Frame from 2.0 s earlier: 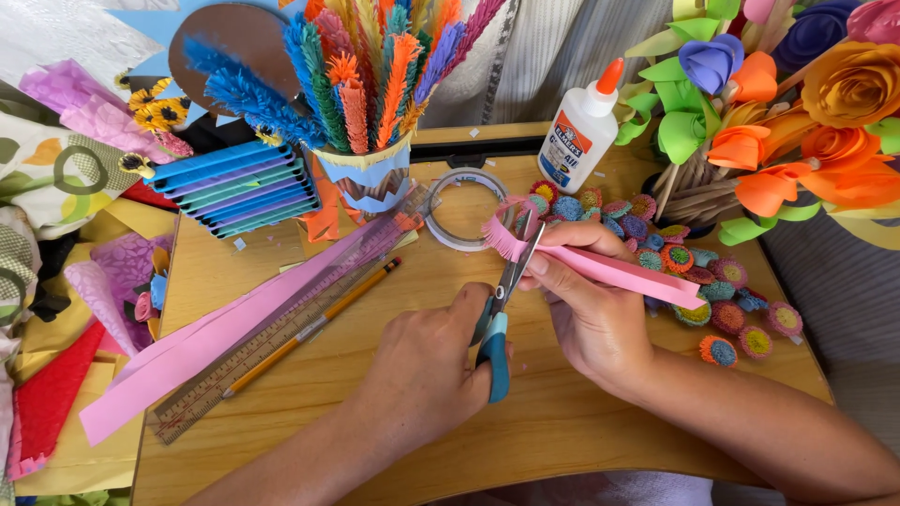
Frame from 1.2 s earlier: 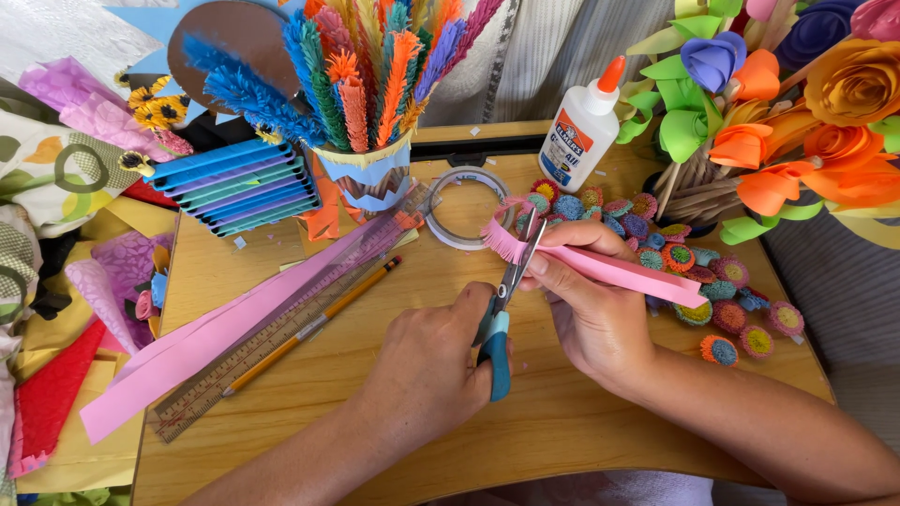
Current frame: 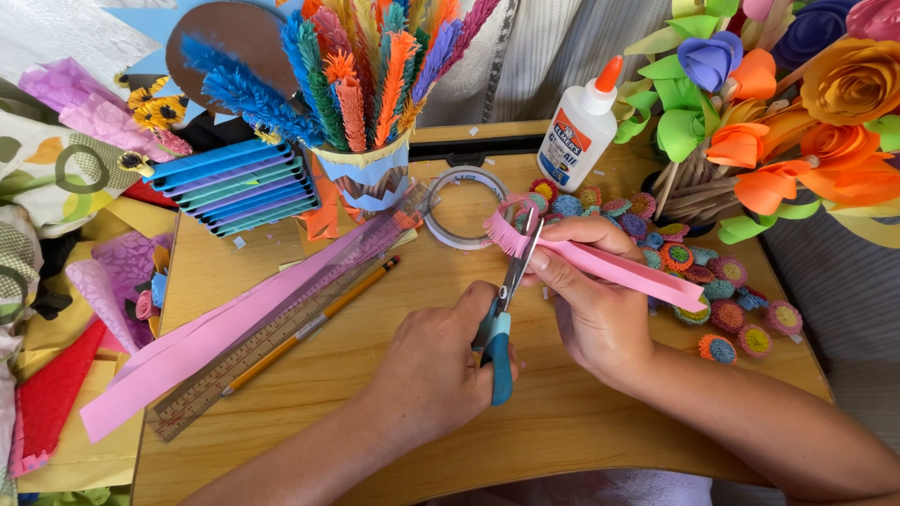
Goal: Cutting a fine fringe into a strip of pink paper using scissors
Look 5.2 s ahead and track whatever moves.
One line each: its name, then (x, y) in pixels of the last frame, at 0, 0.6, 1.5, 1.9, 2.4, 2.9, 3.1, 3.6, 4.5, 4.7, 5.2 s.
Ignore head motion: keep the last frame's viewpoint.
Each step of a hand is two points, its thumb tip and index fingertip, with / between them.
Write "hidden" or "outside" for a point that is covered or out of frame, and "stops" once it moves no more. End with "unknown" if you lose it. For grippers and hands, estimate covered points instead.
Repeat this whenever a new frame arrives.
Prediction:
left hand: (513, 358)/(493, 325) (513, 360)/(486, 327) (515, 352)/(484, 322) (510, 354)/(486, 321) (505, 352)/(477, 320) (514, 359)/(482, 321) (517, 357)/(482, 328) (496, 343)/(479, 321) (504, 352)/(482, 321) (515, 359)/(487, 334) (493, 344)/(483, 309)

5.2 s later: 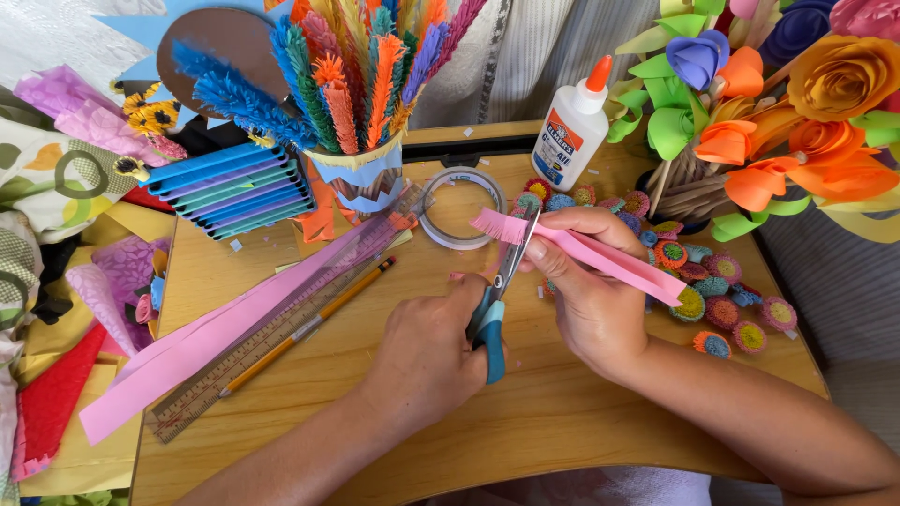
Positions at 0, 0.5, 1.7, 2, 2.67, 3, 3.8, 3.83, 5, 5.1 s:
teal-handled scissors: (498, 288) (498, 291) (499, 294) (497, 294) (499, 292) (499, 295) (495, 290) (494, 290) (471, 383) (471, 383)
fringed pink paper strip: (543, 233) (542, 233) (540, 235) (540, 237) (538, 236) (536, 238) (538, 234) (539, 231) (510, 291) (506, 292)
left hand: (489, 342)/(479, 308) (507, 355)/(478, 318) (509, 360)/(487, 330) (511, 356)/(484, 317) (509, 355)/(483, 319) (513, 358)/(487, 318) (507, 355)/(479, 311) (502, 352)/(478, 309) (447, 292)/(470, 279) (459, 299)/(465, 315)
right hand: (533, 247)/(545, 226) (531, 249)/(544, 228) (535, 246)/(544, 229) (532, 251)/(542, 234) (530, 249)/(539, 231) (530, 256)/(535, 235) (534, 251)/(542, 228) (538, 245)/(547, 222) (512, 286)/(504, 284) (514, 283)/(507, 279)

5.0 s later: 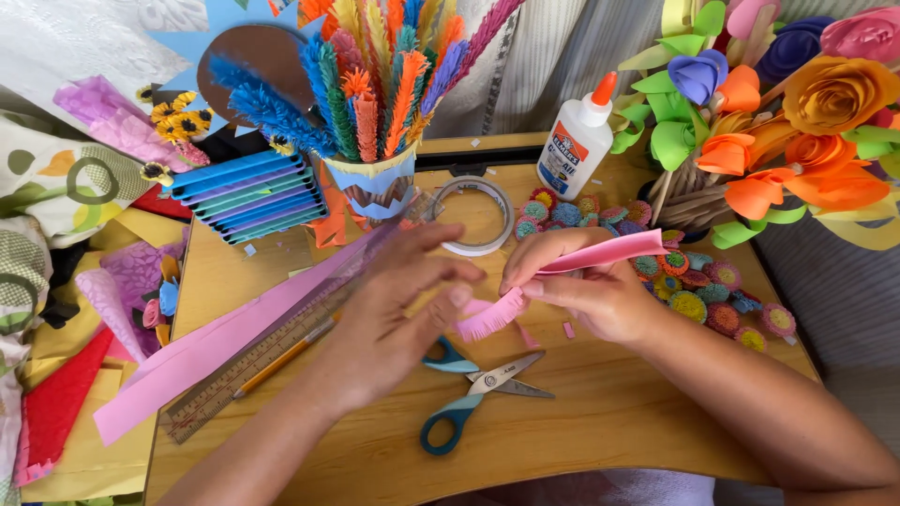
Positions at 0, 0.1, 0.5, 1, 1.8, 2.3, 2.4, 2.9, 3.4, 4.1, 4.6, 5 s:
fringed pink paper strip: (520, 294) (517, 294) (542, 255) (559, 233) (554, 214) (503, 289) (498, 293) (484, 306) (485, 305) (474, 303) (474, 302) (507, 239)
left hand: (463, 293)/(482, 282) (474, 300)/(477, 316) (462, 303)/(460, 324) (472, 314)/(473, 326) (406, 269)/(409, 282) (477, 293)/(470, 269) (487, 305)/(478, 282) (485, 307)/(461, 327) (483, 313)/(486, 305) (468, 315)/(478, 302) (464, 314)/(475, 299) (479, 327)/(472, 319)
right hand: (523, 289)/(515, 286) (525, 286)/(518, 282) (556, 243)/(552, 232) (590, 207)/(585, 198) (607, 205)/(591, 189) (521, 287)/(518, 267) (509, 297)/(505, 282) (499, 313)/(491, 295) (495, 309)/(486, 296) (524, 296)/(500, 286) (545, 297)/(492, 263) (533, 248)/(538, 231)

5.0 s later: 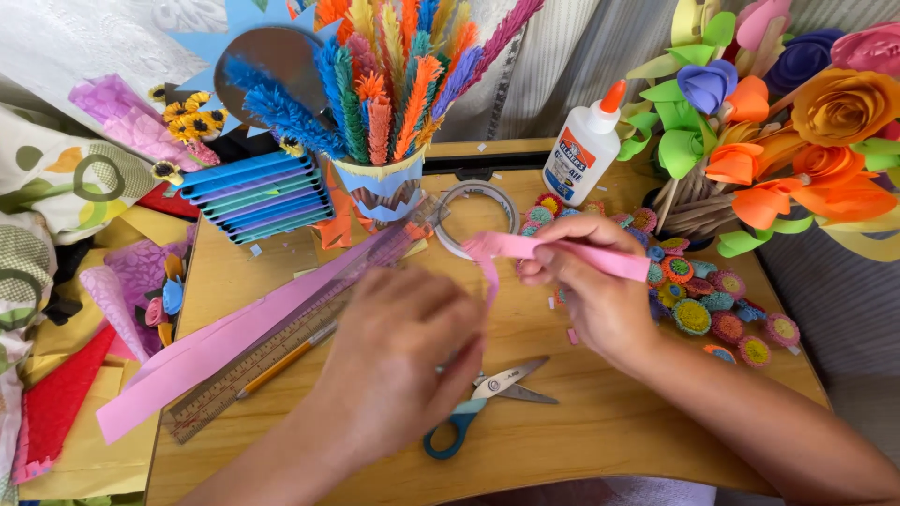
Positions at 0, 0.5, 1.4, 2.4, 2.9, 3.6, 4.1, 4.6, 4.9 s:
teal-handled scissors: (488, 387) (489, 386) (481, 360) (500, 308) stops
fringed pink paper strip: (512, 246) (535, 216) (554, 212) (552, 226) (522, 260) stops
left hand: (483, 334)/(477, 325) (445, 406)/(450, 398) (437, 393)/(446, 372) (483, 369)/(490, 330) (521, 368)/(498, 317) (521, 368)/(487, 336) (517, 367)/(489, 339) (526, 373)/(492, 341) (528, 372)/(488, 344)
right hand: (538, 255)/(543, 238) (560, 232)/(555, 215) (570, 222)/(572, 196) (567, 242)/(573, 221) (535, 273)/(543, 255) (539, 270)/(546, 257) (541, 268)/(553, 253) stops

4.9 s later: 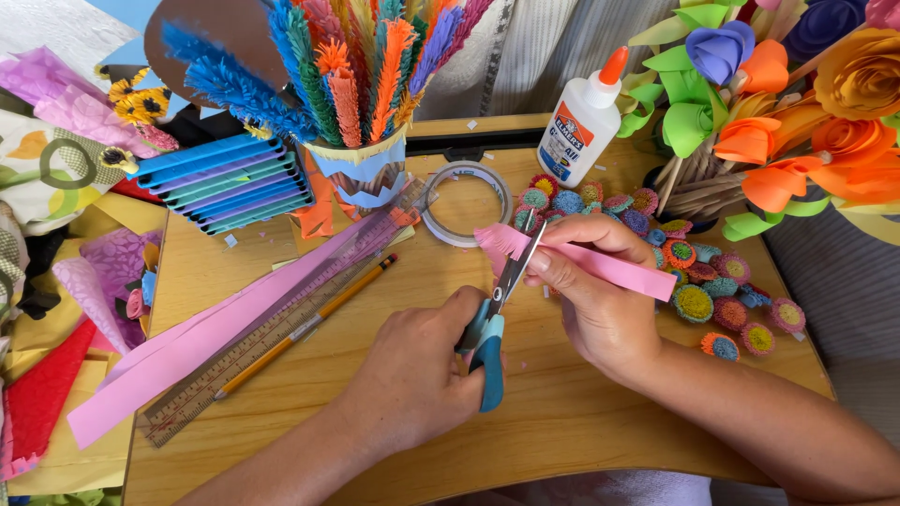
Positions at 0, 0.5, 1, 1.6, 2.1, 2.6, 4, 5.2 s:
left hand: (521, 367)/(479, 338) (522, 369)/(480, 335) (484, 360)/(474, 340) (470, 363)/(473, 336) (472, 363)/(472, 335) (523, 370)/(473, 339) stops

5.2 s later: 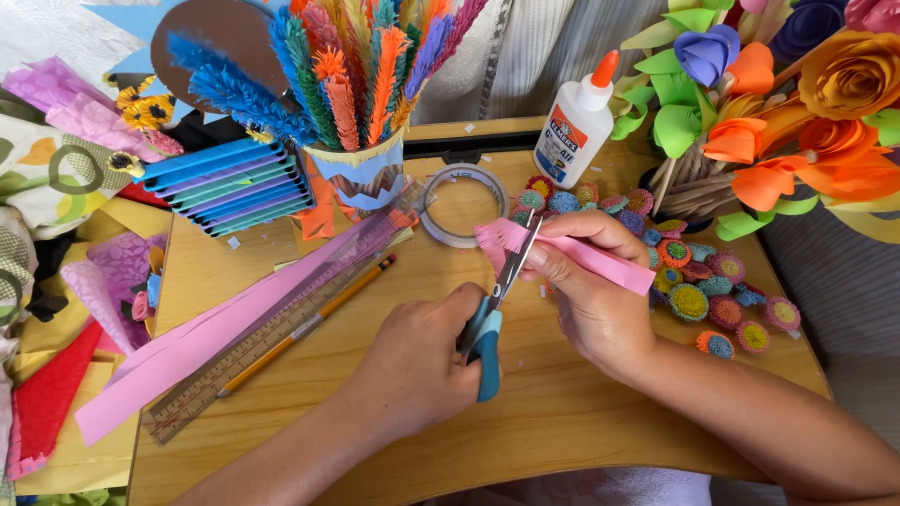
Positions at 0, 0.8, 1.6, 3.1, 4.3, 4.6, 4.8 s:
left hand: (519, 364)/(470, 339) (518, 367)/(472, 335) (519, 367)/(471, 335) (461, 348)/(467, 319) (457, 344)/(467, 308) (465, 352)/(468, 324) (469, 352)/(468, 331)

